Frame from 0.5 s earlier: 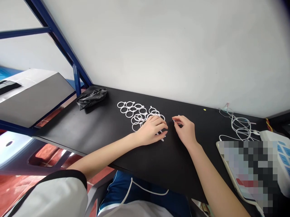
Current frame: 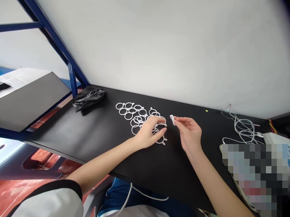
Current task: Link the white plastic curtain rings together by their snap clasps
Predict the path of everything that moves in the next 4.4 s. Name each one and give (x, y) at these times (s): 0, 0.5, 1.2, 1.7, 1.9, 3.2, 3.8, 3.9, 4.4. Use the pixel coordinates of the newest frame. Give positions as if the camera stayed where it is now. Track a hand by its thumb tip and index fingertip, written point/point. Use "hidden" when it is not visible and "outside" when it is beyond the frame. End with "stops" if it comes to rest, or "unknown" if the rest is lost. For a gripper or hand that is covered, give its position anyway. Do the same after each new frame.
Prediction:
white plastic curtain ring: (173, 120) (166, 126) (189, 101) (183, 107) (181, 106) (181, 119) (176, 117) stops
left hand: (165, 129)/(167, 124) (167, 130)/(173, 124) (194, 79)/(199, 101) (191, 121)/(213, 99) (190, 117)/(202, 97) (217, 152)/(193, 113) (213, 124)/(187, 111) (214, 139)/(189, 111) (214, 145)/(191, 113)
right hand: (175, 120)/(180, 119) (164, 136)/(164, 136) (199, 103)/(200, 93) (186, 108)/(203, 109) (187, 109)/(202, 104) (194, 126)/(189, 133) (191, 122)/(193, 136) (189, 122)/(191, 137) (187, 130)/(190, 138)

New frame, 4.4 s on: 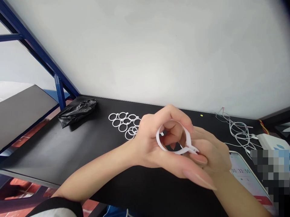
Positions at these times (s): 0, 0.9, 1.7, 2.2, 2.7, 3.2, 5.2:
white plastic curtain ring: (173, 137) (170, 125) hidden hidden hidden hidden hidden
white plastic curtain ring: (186, 145) (186, 145) (183, 142) (187, 116) (197, 131) (187, 136) (174, 127)
right hand: (186, 152)/(190, 159) (182, 138)/(187, 155) (190, 140)/(183, 137) (189, 111)/(182, 104) (196, 119)/(209, 117) (187, 123)/(203, 135) unknown

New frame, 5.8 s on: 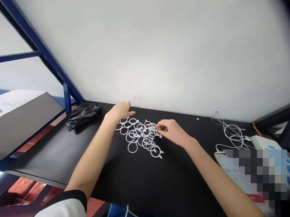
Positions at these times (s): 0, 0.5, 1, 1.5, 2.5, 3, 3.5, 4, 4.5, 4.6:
bunch of white curtain rings: hidden hidden hidden hidden (121, 129) (120, 129) (126, 126) (129, 124) (132, 120) (133, 120)
left hand: (134, 112)/(130, 107) (117, 121)/(121, 117) (120, 119)/(123, 114) (112, 122)/(113, 120) (122, 128)/(122, 129) (118, 127)/(122, 127) (125, 124)/(128, 124) (131, 125)/(135, 125) (130, 118)/(134, 120) (131, 118)/(134, 119)
right hand: (159, 129)/(157, 132) (159, 130)/(155, 131) (163, 127)/(158, 127) (165, 129)/(162, 128) (164, 128)/(162, 127) stops

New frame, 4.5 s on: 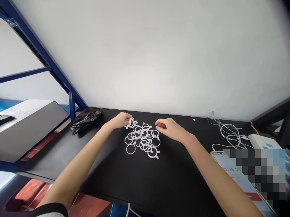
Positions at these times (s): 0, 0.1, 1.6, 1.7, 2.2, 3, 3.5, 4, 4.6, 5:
bunch of white curtain rings: (130, 123) (131, 123) (143, 137) (143, 137) (143, 138) (140, 139) (136, 136) (145, 133) (146, 141) (147, 143)
left hand: (128, 121)/(132, 123) (129, 121)/(132, 122) (147, 133)/(149, 130) (146, 132)/(147, 132) (148, 134)/(148, 133) (144, 126)/(146, 129) (145, 125)/(152, 130) (142, 131)/(147, 127) (146, 139)/(149, 135) (148, 141)/(154, 136)
right hand: (157, 128)/(155, 129) (157, 128)/(155, 128) (148, 130)/(148, 127) (144, 132)/(146, 128) (148, 145)/(143, 128) (147, 138)/(146, 134) (137, 154)/(136, 144) (137, 143)/(146, 148) (141, 152)/(142, 157) (147, 139)/(154, 149)

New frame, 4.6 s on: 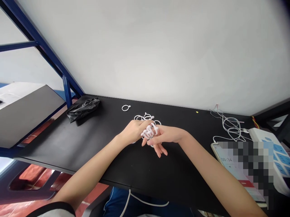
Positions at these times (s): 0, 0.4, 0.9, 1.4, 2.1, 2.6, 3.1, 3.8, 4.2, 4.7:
bunch of white curtain rings: (150, 131) (147, 135) (148, 138) (149, 136) (149, 134) (150, 139) (148, 138) (146, 139) (149, 139) hidden
left hand: (149, 129)/(152, 126) (151, 131)/(158, 127) (153, 137)/(159, 131) (151, 140)/(156, 135) (152, 134)/(161, 131) (155, 140)/(158, 137) (151, 139)/(154, 141) (153, 141)/(158, 144) (157, 138)/(160, 143) unknown
right hand: (147, 142)/(146, 147) (153, 129)/(159, 140) (154, 136)/(159, 145) (149, 145)/(149, 146) (147, 143)/(149, 145) (150, 140)/(148, 151) (147, 146)/(144, 152) (147, 150)/(143, 155) (148, 150)/(145, 155) (162, 130)/(159, 131)

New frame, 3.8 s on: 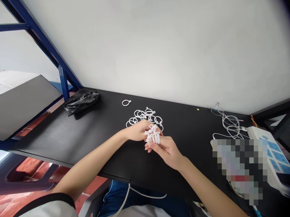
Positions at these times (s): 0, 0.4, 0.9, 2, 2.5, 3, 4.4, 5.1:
white plastic curtain ring: (126, 103) (126, 103) (126, 103) (127, 104) (135, 115) hidden hidden hidden
bunch of white curtain rings: (153, 135) (156, 135) hidden (111, 115) stops
bunch of white curtain rings: hidden hidden hidden hidden hidden (134, 118) hidden (152, 130)
right hand: (150, 145)/(145, 150) (151, 145)/(148, 151) (165, 126)/(162, 127) (169, 123)/(167, 126) (168, 123)/(166, 126) (168, 123)/(166, 126) (168, 124)/(166, 126) (154, 134)/(154, 135)

